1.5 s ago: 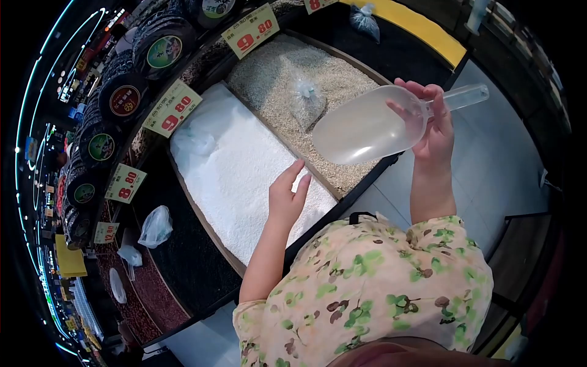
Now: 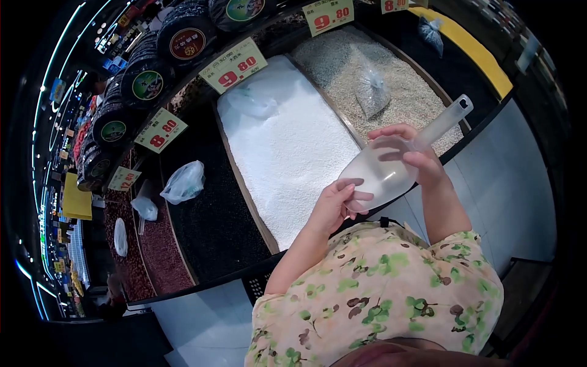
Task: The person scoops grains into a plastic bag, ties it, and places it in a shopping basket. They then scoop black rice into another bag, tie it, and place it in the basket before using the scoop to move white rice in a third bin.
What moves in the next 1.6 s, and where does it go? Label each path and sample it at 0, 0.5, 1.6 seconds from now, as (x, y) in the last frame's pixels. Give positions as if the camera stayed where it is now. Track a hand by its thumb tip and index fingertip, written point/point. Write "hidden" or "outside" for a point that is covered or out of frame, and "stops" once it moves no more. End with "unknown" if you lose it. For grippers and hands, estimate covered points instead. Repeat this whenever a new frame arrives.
translucent plastic scoop: (396, 162) (399, 125) (364, 118)
left hand: (349, 184)/(360, 181) (295, 223)/(310, 220) (278, 248)/(282, 245)
right hand: (407, 158)/(386, 131) (415, 112)/(404, 97) (366, 113)/(357, 99)

